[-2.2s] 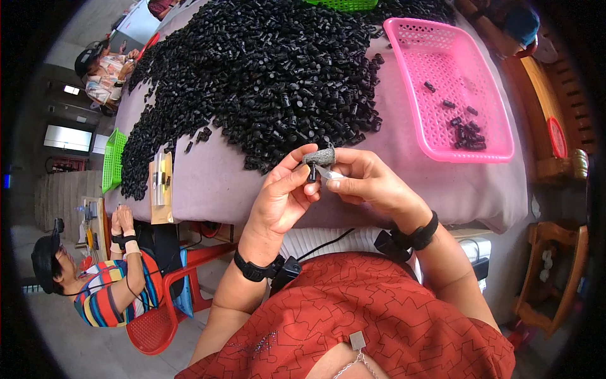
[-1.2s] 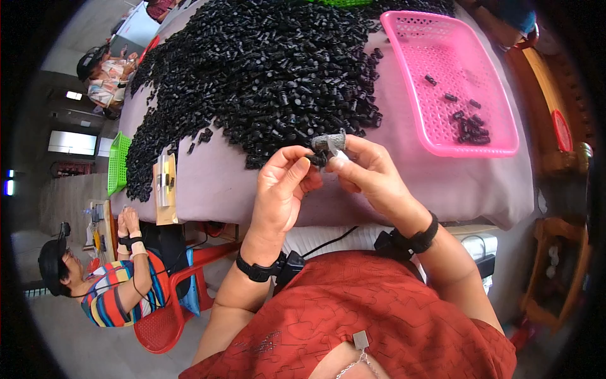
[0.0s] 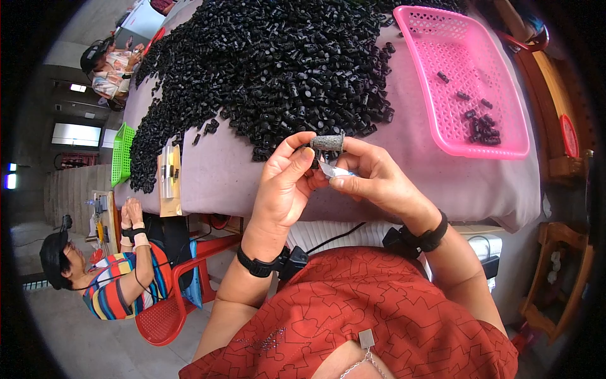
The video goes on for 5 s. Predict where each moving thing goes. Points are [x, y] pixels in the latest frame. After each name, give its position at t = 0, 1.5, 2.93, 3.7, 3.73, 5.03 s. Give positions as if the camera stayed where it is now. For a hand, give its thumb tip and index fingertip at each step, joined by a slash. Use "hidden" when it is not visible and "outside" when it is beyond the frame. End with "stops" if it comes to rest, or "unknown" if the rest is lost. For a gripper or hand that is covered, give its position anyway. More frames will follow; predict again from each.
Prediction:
small trimming knife: [337, 172] [338, 172] [338, 176] [374, 161] [375, 160] [355, 151]
small black plastic part: [313, 161] [320, 166] [319, 166] [451, 96] [464, 105] hidden
left hand: [306, 148]/[311, 136] [313, 155]/[320, 142] [311, 155]/[317, 142] [410, 78]/[409, 60] [425, 78]/[421, 60] [278, 164]/[277, 153]
right hand: [333, 181]/[319, 150] [334, 175]/[319, 158] [334, 183]/[318, 157] [363, 133]/[358, 134] [364, 133]/[360, 135] [350, 149]/[345, 147]

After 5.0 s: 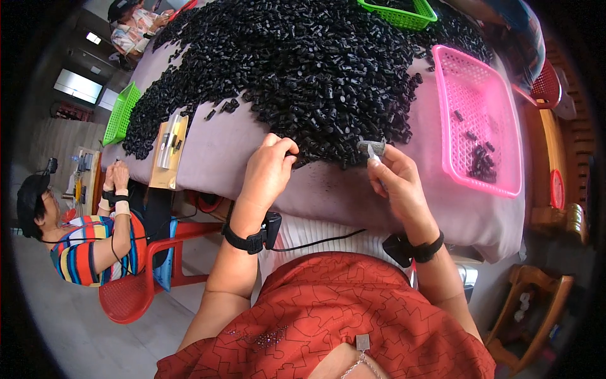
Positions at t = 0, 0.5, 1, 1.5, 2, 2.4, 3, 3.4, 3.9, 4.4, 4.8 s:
small trimming knife: [375, 161] [366, 169] [358, 184] [360, 183] [361, 186] [362, 185] [359, 185] [374, 167] [396, 172] [379, 155] [365, 163]
small black plastic part: hidden [317, 151] [337, 166] [340, 170] [341, 173] [341, 172] [341, 172] [350, 161] hidden hidden hidden
left hand: [292, 158]/[294, 147] [311, 148]/[316, 138] [335, 156]/[336, 144] [335, 161]/[340, 147] [341, 161]/[346, 144] [338, 162]/[346, 144] [337, 162]/[344, 146] [346, 154]/[354, 142] [441, 129]/[444, 105] [336, 161]/[336, 157] [345, 168]/[345, 160]
right hand: [371, 158]/[366, 155] [362, 171]/[354, 157] [354, 193]/[343, 157] [358, 193]/[344, 161] [359, 195]/[345, 166] [359, 194]/[343, 166] [357, 193]/[344, 171] [371, 170]/[356, 156] [398, 142]/[391, 140] [376, 151]/[368, 144] [360, 169]/[360, 162]

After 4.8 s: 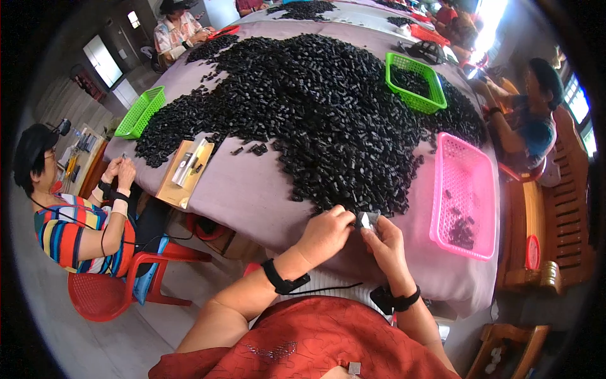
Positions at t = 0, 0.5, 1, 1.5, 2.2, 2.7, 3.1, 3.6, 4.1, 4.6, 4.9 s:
small trimming knife: [368, 226] [368, 226] [371, 225] [366, 219] [394, 202] [363, 212] [366, 217] [370, 220] [379, 201] [382, 219] [386, 194]
small black plastic part: hidden hidden hidden hidden [361, 214] [342, 200] [348, 206] [350, 207] [356, 198] hidden hidden
left hand: [351, 228]/[352, 221] [353, 232]/[357, 223] [355, 234]/[357, 224] [353, 210]/[356, 211] [357, 207]/[364, 204] [338, 192]/[344, 187] [344, 196]/[349, 191] [347, 198]/[352, 189] [354, 192]/[359, 180] [445, 199]/[444, 173] [353, 193]/[355, 185]
right hand: [364, 230]/[364, 225] [365, 229]/[366, 227] [365, 230]/[366, 224] [361, 224]/[361, 208] [393, 207]/[385, 185] [363, 219]/[353, 201] [366, 222]/[354, 201] [371, 226]/[359, 210] [378, 199]/[369, 193] [389, 194]/[386, 194] [386, 190]/[380, 187]

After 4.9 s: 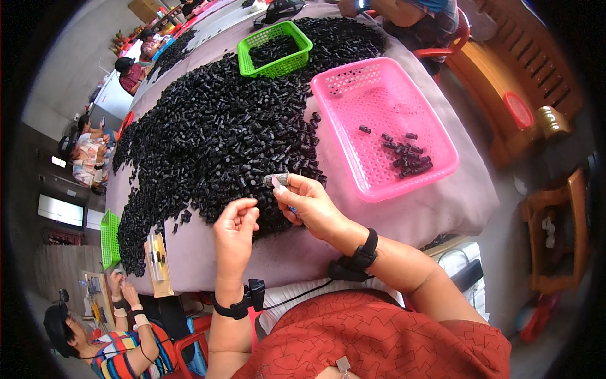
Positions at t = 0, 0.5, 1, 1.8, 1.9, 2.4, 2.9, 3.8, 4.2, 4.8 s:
small trimming knife: [281, 190] [278, 201] [276, 201] [278, 205] [277, 205] [278, 202] [278, 203] [270, 232] stops
left hand: [256, 210]/[255, 201] [263, 223]/[262, 212] [260, 228]/[259, 217] [258, 236]/[261, 222] [257, 237]/[260, 222] [261, 224]/[259, 212] [260, 220]/[258, 210] [239, 221]/[242, 209] [243, 224]/[246, 209] [245, 225]/[249, 208]
right hand: [276, 188]/[272, 188] [273, 201]/[270, 200] [272, 204]/[270, 205] [273, 208]/[269, 206] [273, 208]/[269, 206] [273, 205]/[268, 204] [272, 205]/[270, 205] [266, 239]/[250, 212] [266, 245]/[249, 220] [267, 246]/[248, 222]

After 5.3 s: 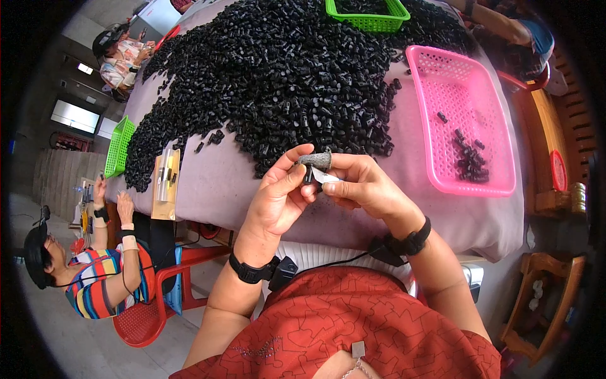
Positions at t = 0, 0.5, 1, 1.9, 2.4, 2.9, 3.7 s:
small trimming knife: [327, 178] [327, 186] [327, 180] [347, 153] [358, 164] [355, 160] [350, 154]
small black plastic part: [309, 174] [305, 171] [308, 172] [303, 154] [394, 126] [448, 177] [447, 174]
left hand: [302, 166]/[309, 146] [297, 164]/[305, 145] [301, 166]/[310, 147] [298, 157]/[304, 138] [400, 115]/[404, 105] [407, 139]/[410, 116] [286, 190]/[285, 182]
right hand: [323, 186]/[306, 163] [325, 197]/[304, 162] [325, 186]/[304, 160] [342, 150]/[335, 149] [351, 145]/[350, 143] [362, 139]/[356, 129] [342, 149]/[336, 143]

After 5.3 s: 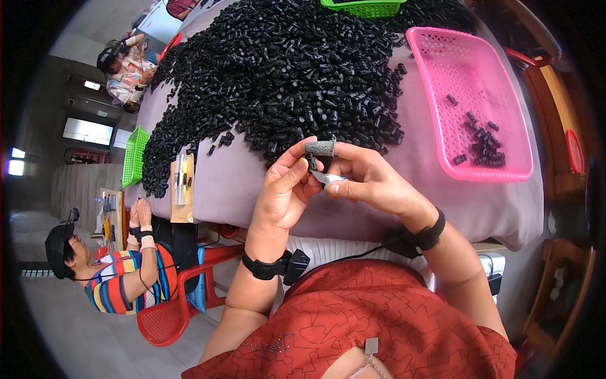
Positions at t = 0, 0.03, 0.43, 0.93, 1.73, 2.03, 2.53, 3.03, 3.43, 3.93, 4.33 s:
small trimming knife: [329, 178] [330, 179] [328, 180] [329, 178] [329, 177] [327, 172] [331, 165] [336, 152] [336, 154] [334, 167] [328, 179]
small black plastic part: [312, 164] [312, 164] [310, 166] [310, 168] [310, 167] [306, 171] [307, 167] [299, 163] [304, 160] [304, 161] [310, 167]
left hand: [301, 161]/[311, 140] [303, 161]/[312, 140] [302, 163]/[309, 141] [302, 164]/[311, 142] [303, 163]/[312, 143] [299, 166]/[309, 147] [300, 163]/[311, 145] [290, 159]/[299, 146] [296, 158]/[305, 144] [291, 156]/[302, 142] [302, 162]/[307, 143]
right hand: [329, 188]/[313, 154] [329, 189]/[312, 154] [327, 191]/[310, 161] [329, 186]/[315, 171] [328, 187]/[315, 169] [325, 183]/[309, 172] [326, 177]/[311, 163] [333, 155]/[325, 156] [334, 157]/[322, 157] [331, 174]/[316, 152] [326, 189]/[312, 161]

